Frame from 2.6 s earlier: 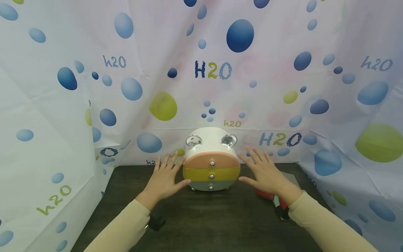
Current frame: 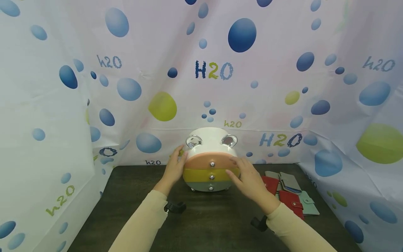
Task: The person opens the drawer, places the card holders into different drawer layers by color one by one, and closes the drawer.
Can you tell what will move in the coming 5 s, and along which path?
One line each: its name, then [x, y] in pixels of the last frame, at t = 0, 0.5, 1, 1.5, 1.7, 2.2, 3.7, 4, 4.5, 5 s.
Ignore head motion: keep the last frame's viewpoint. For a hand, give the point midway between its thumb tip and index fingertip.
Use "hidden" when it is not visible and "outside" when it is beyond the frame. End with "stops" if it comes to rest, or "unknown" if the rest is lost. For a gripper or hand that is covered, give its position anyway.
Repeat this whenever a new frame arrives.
right hand: [227, 165] [225, 164] [219, 163] [215, 163] [214, 164] [213, 164] [211, 166] [211, 167] [212, 169] [212, 173]

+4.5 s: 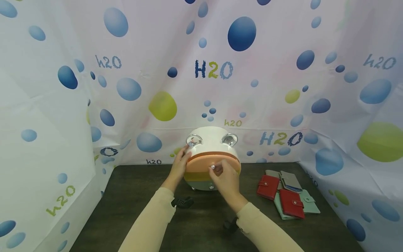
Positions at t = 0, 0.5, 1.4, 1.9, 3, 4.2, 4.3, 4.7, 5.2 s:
orange drawer with silver knob: [213, 162] [213, 164] [214, 166] [214, 168] [214, 171] stops
right hand: [212, 169] [213, 172] [214, 178] [213, 181] [213, 186] [213, 191] [213, 191] [214, 191] [216, 189]

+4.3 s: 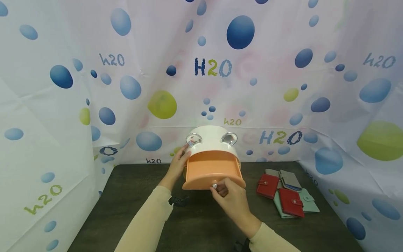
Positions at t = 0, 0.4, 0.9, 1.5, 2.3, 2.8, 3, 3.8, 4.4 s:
right hand: [213, 190] [213, 189] [215, 187] [222, 180] [247, 168] [258, 165] [262, 165] [275, 173] [281, 178]

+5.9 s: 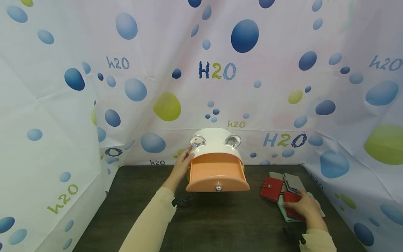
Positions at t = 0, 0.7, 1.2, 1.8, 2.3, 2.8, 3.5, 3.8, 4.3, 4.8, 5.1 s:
red card holder: [295, 205] [295, 206] [294, 205] [297, 198] [299, 188] [298, 177] [293, 164] [289, 159] [282, 150] [269, 145] [262, 143]
right hand: [292, 199] [292, 202] [293, 201] [297, 195] [300, 184] [299, 175] [292, 164] [288, 159] [280, 150] [267, 144] [259, 142]

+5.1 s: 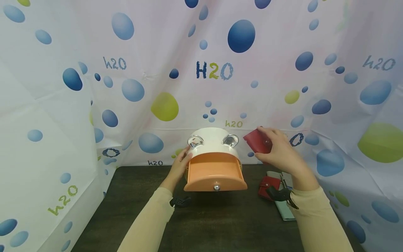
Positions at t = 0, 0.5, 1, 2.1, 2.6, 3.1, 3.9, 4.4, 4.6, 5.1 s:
red card holder: [258, 142] [246, 142] [237, 144] [221, 155] [219, 159] [222, 171] stops
right hand: [256, 142] [243, 142] [233, 144] [217, 157] [216, 160] [215, 158] [218, 159] [223, 160] [224, 161] [230, 162]

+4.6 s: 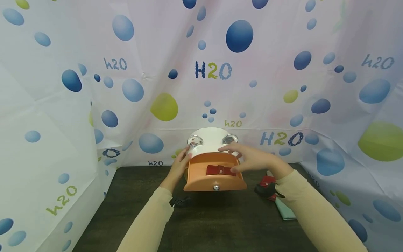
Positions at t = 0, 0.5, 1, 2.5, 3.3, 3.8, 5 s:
right hand: [224, 160] [230, 161] [238, 161] [256, 173] [262, 179] [267, 178] [268, 180]

